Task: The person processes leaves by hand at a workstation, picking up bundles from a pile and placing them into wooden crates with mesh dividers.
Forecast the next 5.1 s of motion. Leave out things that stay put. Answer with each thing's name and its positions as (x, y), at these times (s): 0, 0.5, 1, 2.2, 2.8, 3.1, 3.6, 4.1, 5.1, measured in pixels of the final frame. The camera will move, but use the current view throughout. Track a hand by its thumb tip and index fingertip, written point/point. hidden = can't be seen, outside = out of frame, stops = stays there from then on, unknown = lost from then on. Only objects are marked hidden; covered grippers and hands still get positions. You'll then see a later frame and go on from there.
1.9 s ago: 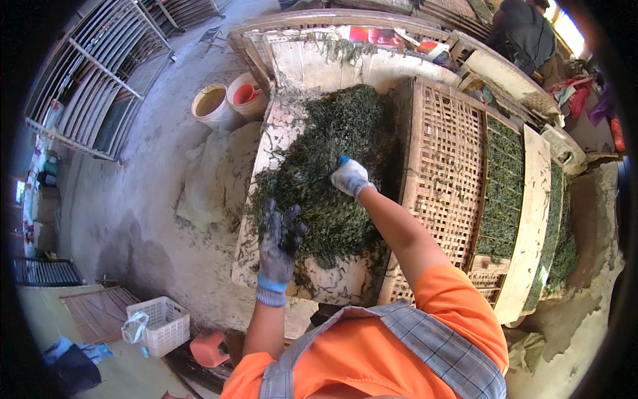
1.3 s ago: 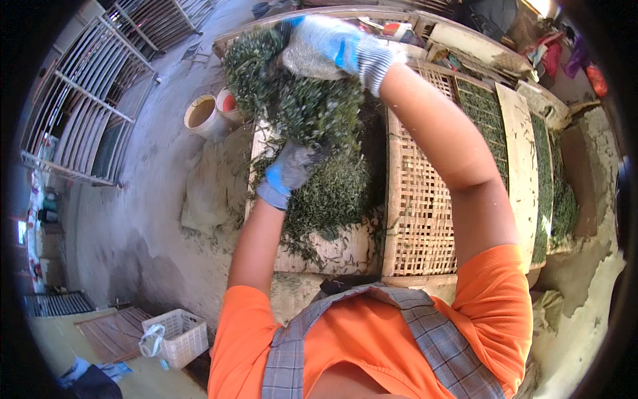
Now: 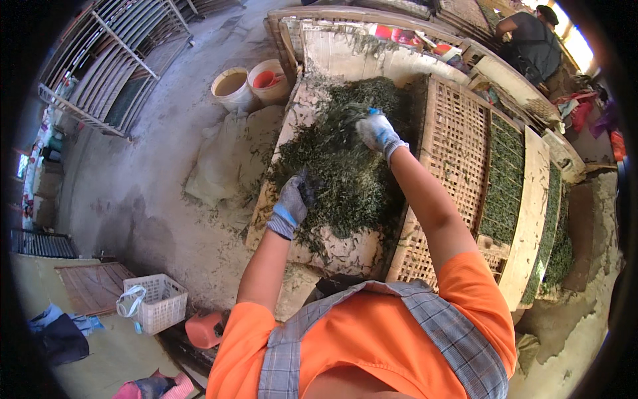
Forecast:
bundle of dark green leaves: (304, 185) (321, 115) (342, 175) (494, 279) (472, 257) (477, 257) (482, 260) (481, 261) (479, 270)
left hand: (297, 175)/(308, 168) (305, 132)/(326, 118) (341, 162)/(350, 161) (480, 283)/(484, 285) (448, 258)/(446, 238) (446, 257)/(442, 236) (449, 252)/(447, 235) (456, 263)/(455, 249) (388, 128)/(369, 118)
right hand: (365, 135)/(366, 134) (351, 71)/(361, 74) (368, 208)/(361, 194) (503, 258)/(500, 248) (488, 262)/(492, 262) (506, 257)/(505, 258) (468, 278)/(469, 279) (503, 264)/(503, 259) (471, 265)/(474, 271)

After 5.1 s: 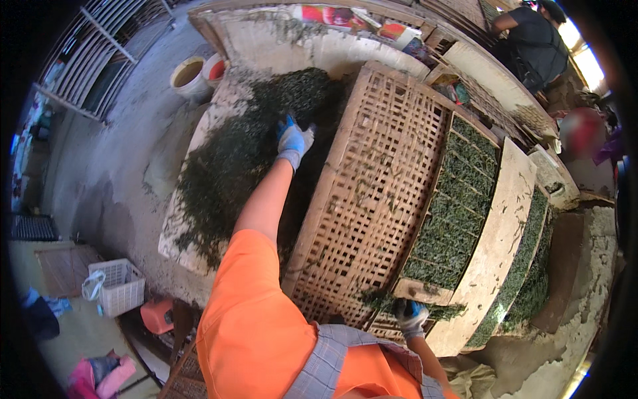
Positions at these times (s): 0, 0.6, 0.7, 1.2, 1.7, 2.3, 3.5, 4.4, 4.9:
bundle of dark green leaves: (411, 306) (411, 315) (410, 312) (407, 298) (423, 326) (411, 301) (410, 301) (424, 308) (402, 300)
small tuft of dark green leaves: hidden hidden (290, 136) (296, 128) (452, 291) (414, 292) hidden hidden hidden
left hand: (311, 129)/(290, 117) (292, 144)/(292, 139) (301, 142)/(297, 137) (303, 150)/(320, 135) (435, 293)/(454, 276) (399, 319)/(416, 303) (359, 298)/(377, 267) (408, 318)/(416, 298) (425, 314)/(435, 307)
right hand: (400, 301)/(404, 307) (399, 310)/(403, 318) (399, 307)/(402, 315) (393, 294)/(399, 297) (448, 302)/(458, 288) (413, 318)/(418, 306) (379, 310)/(376, 292) (400, 309)/(418, 294) (383, 301)/(396, 290)

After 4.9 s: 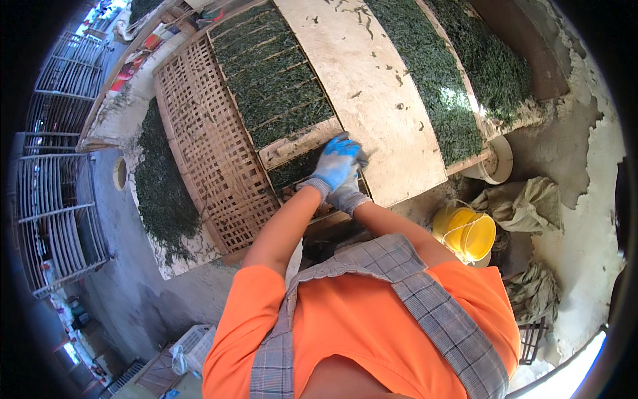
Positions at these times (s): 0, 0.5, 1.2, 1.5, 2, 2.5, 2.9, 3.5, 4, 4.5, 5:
bundle of dark green leaves: (304, 167) (310, 163) (290, 176) (290, 176) (296, 174) (295, 171) (306, 167) (295, 173) (291, 174) (287, 177) (305, 166)
left hand: (353, 162)/(359, 148) (308, 171)/(313, 156) (270, 183)/(261, 168) (273, 194)/(265, 179) (255, 214)/(249, 208) (259, 207)/(251, 199) (272, 202)/(261, 190) (275, 201)/(266, 188) (278, 206)/(264, 192) (280, 193)/(265, 178) (313, 188)/(310, 164)
right hand: (322, 183)/(326, 165) (320, 184)/(311, 169) (345, 152)/(340, 137) (309, 173)/(289, 172) (294, 178)/(283, 171) (327, 166)/(328, 158) (297, 188)/(280, 183) (302, 187)/(287, 179) (302, 165)/(297, 159) (302, 167)/(296, 163) (342, 158)/(343, 157)

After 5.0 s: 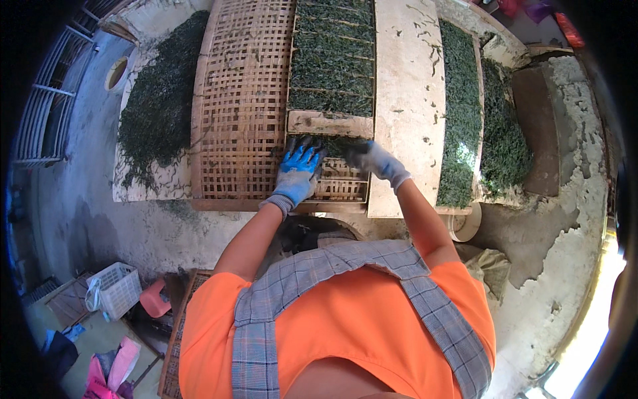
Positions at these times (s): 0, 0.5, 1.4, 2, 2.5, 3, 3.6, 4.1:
bundle of dark green leaves: (331, 147) (327, 147) (328, 148) (326, 148) (317, 105) stops
short flat wooden block: (330, 124) (330, 124) (330, 124) (330, 124) (330, 124) (308, 124) (319, 147) (314, 146)
left hand: (314, 172)/(321, 149) (314, 171)/(318, 149) (326, 170)/(325, 151) (264, 178)/(265, 163) (270, 180)/(272, 171) (275, 186)/(268, 172) (264, 171)/(262, 167) (213, 144)/(210, 143)
right hand: (352, 156)/(351, 155) (352, 164)/(341, 150) (350, 123)/(348, 117) (304, 162)/(295, 150) (315, 144)/(316, 138) (312, 131)/(314, 115) (331, 153)/(329, 140) (315, 164)/(314, 153)

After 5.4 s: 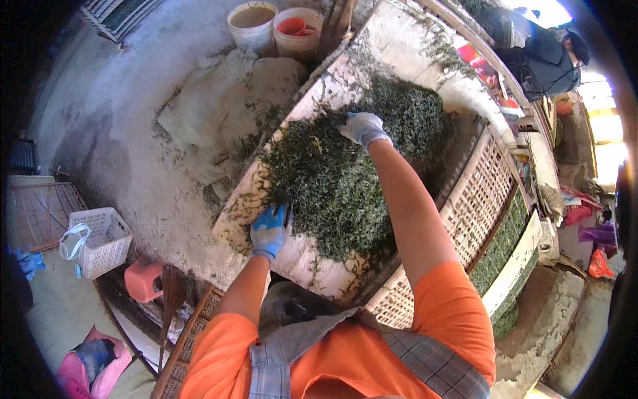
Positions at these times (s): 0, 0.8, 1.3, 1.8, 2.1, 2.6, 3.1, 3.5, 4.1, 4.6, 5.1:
bundle of dark green leaves: hidden hidden (369, 159) (431, 155) (457, 157) (461, 158) (316, 179) (395, 135) (360, 194) (433, 147) outside
left hand: (288, 217)/(281, 203) (283, 227)/(276, 208) (285, 220)/(280, 202) (309, 162)/(316, 147) (422, 191)/(433, 182) (456, 163)/(466, 154) (326, 163)/(336, 165) (355, 163)/(384, 140) (365, 186)/(375, 188) (448, 110)/(465, 96) unknown
right hand: (339, 125)/(352, 120) (362, 159)/(378, 126) (385, 172)/(383, 167) (448, 172)/(434, 155) (489, 151)/(494, 106) (353, 202)/(352, 171) (415, 157)/(423, 143) (542, 175)/(542, 164) (376, 225)/(373, 217) (360, 194)/(379, 174) (329, 171)/(350, 144)

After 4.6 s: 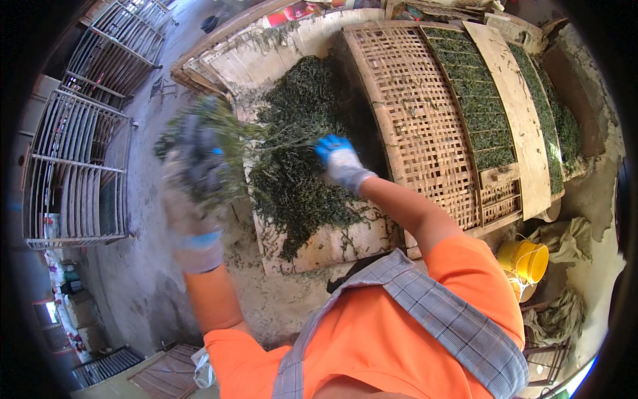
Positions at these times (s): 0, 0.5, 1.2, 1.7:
bundle of dark green leaves: (204, 150) (135, 156) (233, 164) (306, 165)
left hand: (180, 147)/(191, 122) (113, 169)/(107, 143) (236, 157)/(243, 142) (299, 148)/(311, 146)
right hand: (321, 169)/(317, 145) (299, 176)/(292, 148) (289, 73)/(270, 59) (283, 129)/(272, 118)

